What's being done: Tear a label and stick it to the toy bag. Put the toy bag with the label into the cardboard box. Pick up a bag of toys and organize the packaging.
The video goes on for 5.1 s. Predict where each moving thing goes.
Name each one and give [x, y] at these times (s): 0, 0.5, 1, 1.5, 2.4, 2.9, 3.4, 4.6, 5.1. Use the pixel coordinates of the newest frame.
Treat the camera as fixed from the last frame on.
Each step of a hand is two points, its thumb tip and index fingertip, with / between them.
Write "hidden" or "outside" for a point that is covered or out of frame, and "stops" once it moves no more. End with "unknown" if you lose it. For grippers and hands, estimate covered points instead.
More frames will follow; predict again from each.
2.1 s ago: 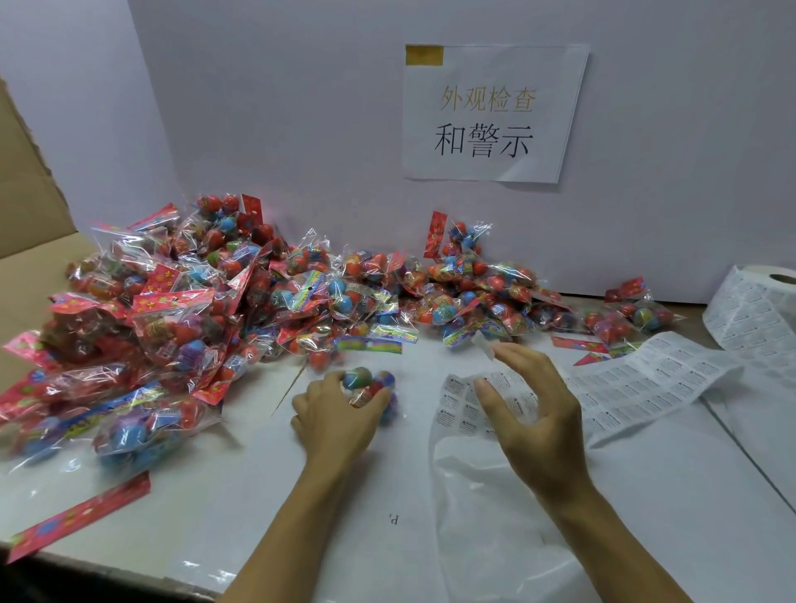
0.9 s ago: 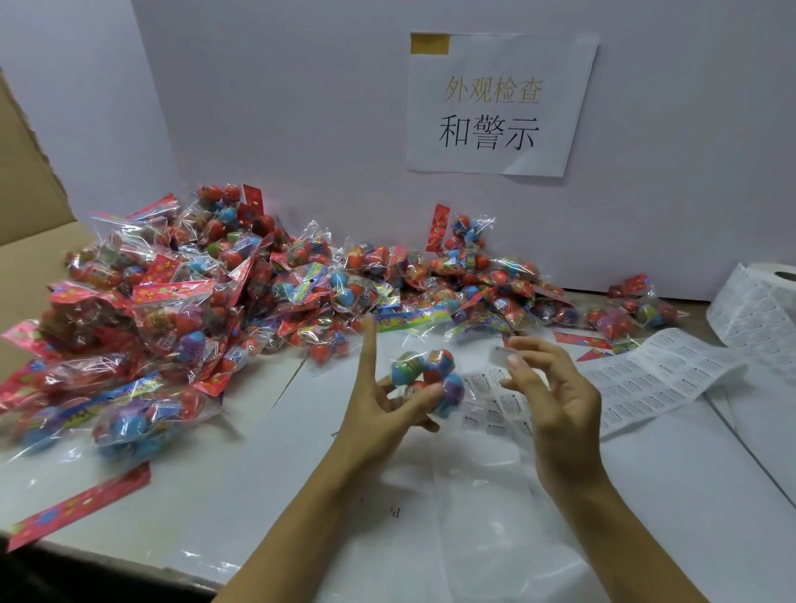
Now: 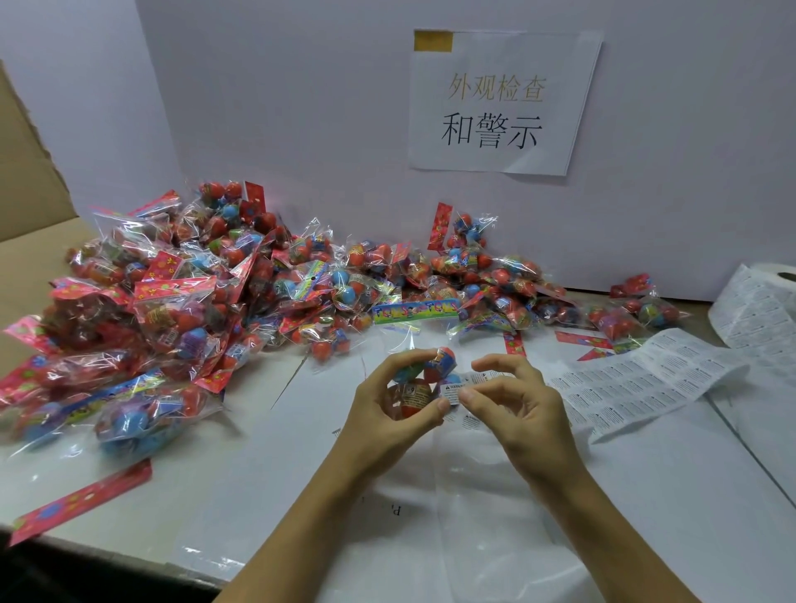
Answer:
toy bag with blue-green header: [419, 368] [419, 370] [420, 369] [418, 367] [527, 412] outside hidden hidden hidden
small white label: [455, 390] [452, 395] [455, 394] [450, 391] [547, 443] outside hidden hidden hidden
red-header bag of red toy eggs: [323, 336] [323, 336] [323, 336] [323, 336] [323, 336] hidden hidden [324, 332] [438, 380]
left hand: [447, 395]/[438, 349] [447, 389]/[439, 357] [445, 387]/[438, 356] [440, 386]/[432, 352] [523, 532]/[528, 467] unknown
right hand: [459, 390]/[458, 396] [458, 389]/[463, 392] [470, 375]/[482, 358] [460, 386]/[468, 357] [546, 413]/[532, 394] outside/[722, 583] outside [440, 400]/[429, 398] [447, 384]/[444, 372]

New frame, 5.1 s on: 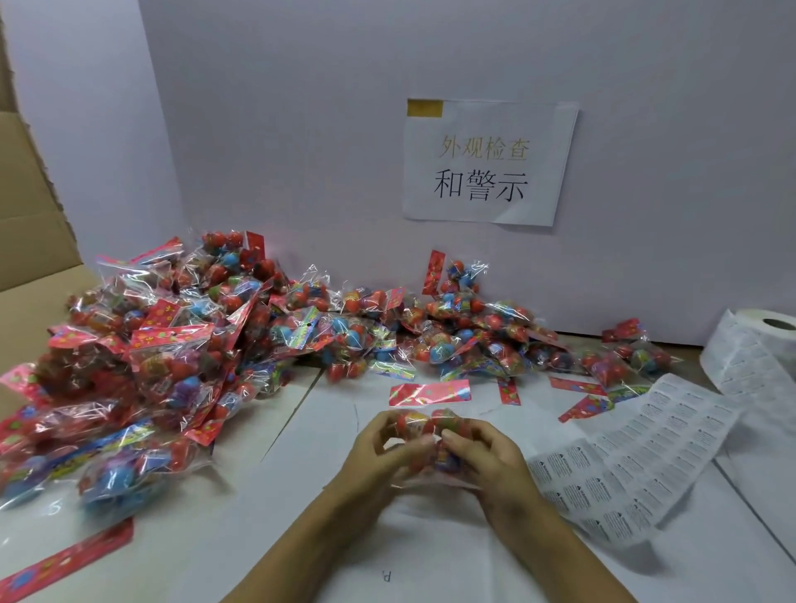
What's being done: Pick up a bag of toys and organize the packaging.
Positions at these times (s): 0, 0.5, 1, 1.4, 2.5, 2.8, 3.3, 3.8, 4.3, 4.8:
red-header bag of red toy eggs: [429, 435] [426, 453] [429, 467] [436, 444] [417, 410] [421, 407] [421, 400] [424, 398] [444, 410] [430, 415]
left hand: [443, 445]/[431, 420] [428, 440]/[428, 437] [426, 450]/[425, 454] [441, 459]/[438, 440] [426, 442]/[417, 416] [432, 446]/[419, 418] [411, 431]/[420, 412] [400, 435]/[421, 418] [428, 459]/[432, 425] [423, 433]/[429, 433]
right hand: [439, 437]/[437, 423] [438, 426]/[429, 435] [439, 444]/[432, 446] [457, 422]/[441, 429] [428, 439]/[430, 469] [434, 441]/[433, 460] [456, 420]/[430, 444] [472, 414]/[435, 440] [429, 436]/[438, 420] [449, 425]/[428, 421]

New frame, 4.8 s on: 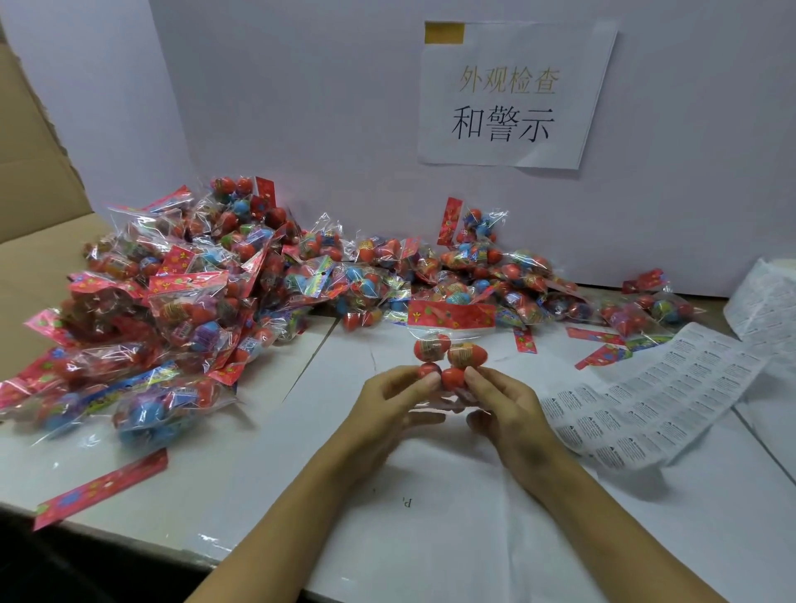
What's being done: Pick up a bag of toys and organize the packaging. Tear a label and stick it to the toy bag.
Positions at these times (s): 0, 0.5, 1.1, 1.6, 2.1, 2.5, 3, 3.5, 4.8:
red-header bag of red toy eggs: [450, 356] [443, 354] [445, 355] [467, 375] [450, 404] [454, 407] [414, 367] stops
long white strip of labels: [649, 403] [649, 403] [649, 403] [649, 403] [649, 403] [649, 403] [649, 403] [665, 406] [603, 367]
left hand: [442, 374]/[447, 376] [433, 379]/[432, 365] [432, 381]/[422, 363] [458, 414]/[446, 399] [432, 384]/[435, 390] [439, 382]/[423, 334] [472, 415]/[458, 396] [518, 519]/[529, 472] [461, 428]/[472, 431]
right hand: [468, 367]/[446, 364] [457, 382]/[452, 367] [451, 379]/[461, 387] [444, 382]/[452, 370] [453, 380]/[446, 387] [460, 378]/[450, 388] [548, 335]/[477, 341] [547, 329]/[529, 394] [462, 422]/[468, 418]

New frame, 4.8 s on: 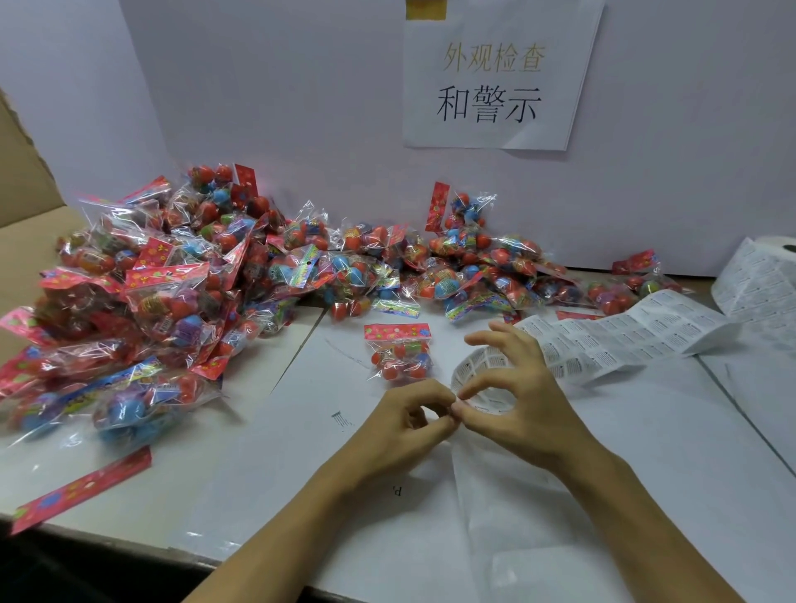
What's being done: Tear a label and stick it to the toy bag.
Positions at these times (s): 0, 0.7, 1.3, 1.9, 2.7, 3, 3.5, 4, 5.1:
red-header bag of red toy eggs: [399, 356] [399, 356] [399, 356] [400, 356] [438, 376] [447, 391] [435, 359] [410, 346] [411, 348]
small white label: hidden [542, 321] [447, 381] [490, 338] [508, 313] [505, 316] [529, 316] [469, 352] [461, 362]
long white strip of labels: [591, 348] [604, 347] [611, 354] stops
left hand: [451, 414]/[462, 418] [467, 438]/[449, 432] [447, 382]/[450, 388] [404, 360]/[381, 343] [439, 370]/[438, 368] [447, 377]/[450, 379] [452, 391]/[406, 315] [421, 372]/[435, 358] [431, 382]/[430, 335]
right hand: [451, 409]/[457, 404] [540, 337]/[539, 342] [447, 390]/[443, 380] [490, 351]/[494, 343] [459, 368]/[512, 309] [459, 368]/[504, 317] [495, 337]/[522, 317] [470, 363]/[464, 352] [475, 364]/[468, 363]

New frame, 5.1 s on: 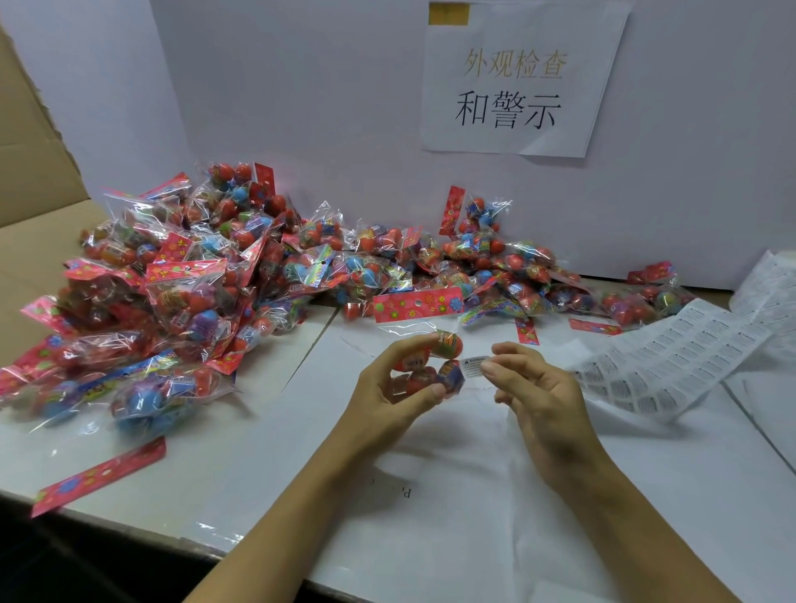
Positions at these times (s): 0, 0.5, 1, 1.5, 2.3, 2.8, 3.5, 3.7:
red-header bag of red toy eggs: [425, 351] [426, 349] [425, 350] [429, 353] [420, 350] [427, 356] [437, 357] [482, 343]
small white label: [475, 367] [456, 374] [455, 376] [457, 383] [448, 377] [451, 385] [461, 392] [486, 385]
left hand: [443, 386]/[444, 338] [452, 384]/[442, 335] [448, 379]/[441, 334] [449, 383]/[445, 343] [440, 371]/[433, 337] [449, 386]/[439, 343] [442, 376]/[403, 300] [441, 359]/[424, 306]
right hand: [489, 369]/[482, 368] [475, 378]/[468, 374] [474, 377]/[468, 370] [476, 370]/[485, 358] [461, 376]/[478, 341] [472, 372]/[480, 347] [471, 364]/[472, 347] [488, 360]/[483, 349]

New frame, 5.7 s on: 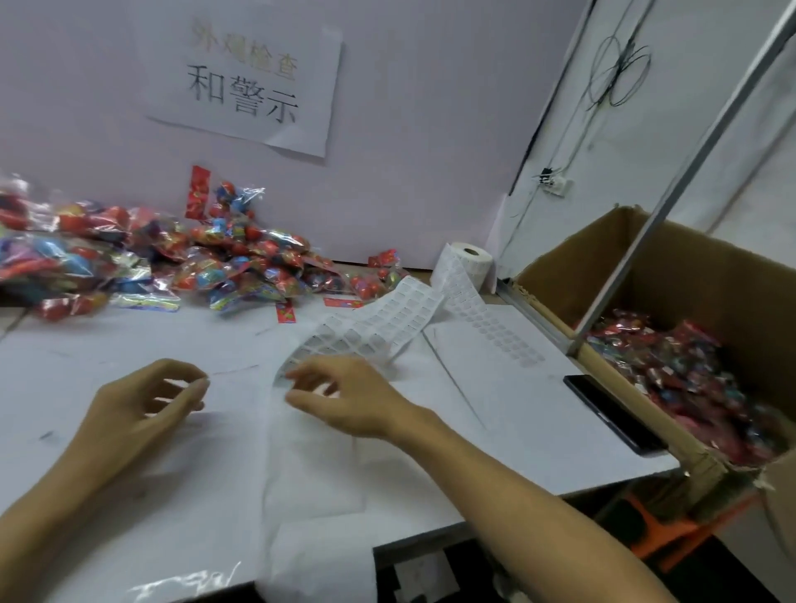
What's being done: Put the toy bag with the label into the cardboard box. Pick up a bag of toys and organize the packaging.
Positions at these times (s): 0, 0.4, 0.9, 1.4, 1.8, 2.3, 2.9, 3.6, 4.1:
red-header bag of blue and red toy eggs: [68, 261] [68, 261] [68, 261] [73, 255] [161, 339] [189, 367] [205, 374] [213, 369] [201, 361]
left hand: [207, 388]/[206, 379] [168, 384]/[169, 384] [102, 341]/[95, 336] [73, 272]/[65, 250] [165, 312]/[86, 254] [188, 348]/[196, 367] [198, 350]/[208, 367] [200, 348]/[213, 366] [192, 350]/[200, 359]
right hand: [292, 392]/[288, 377] [196, 400]/[195, 384] [198, 396]/[194, 383] [195, 395]/[190, 387] [249, 334]/[233, 336] [219, 349]/[214, 357] [219, 354]/[220, 366] [230, 345]/[227, 359] [228, 340]/[230, 341]

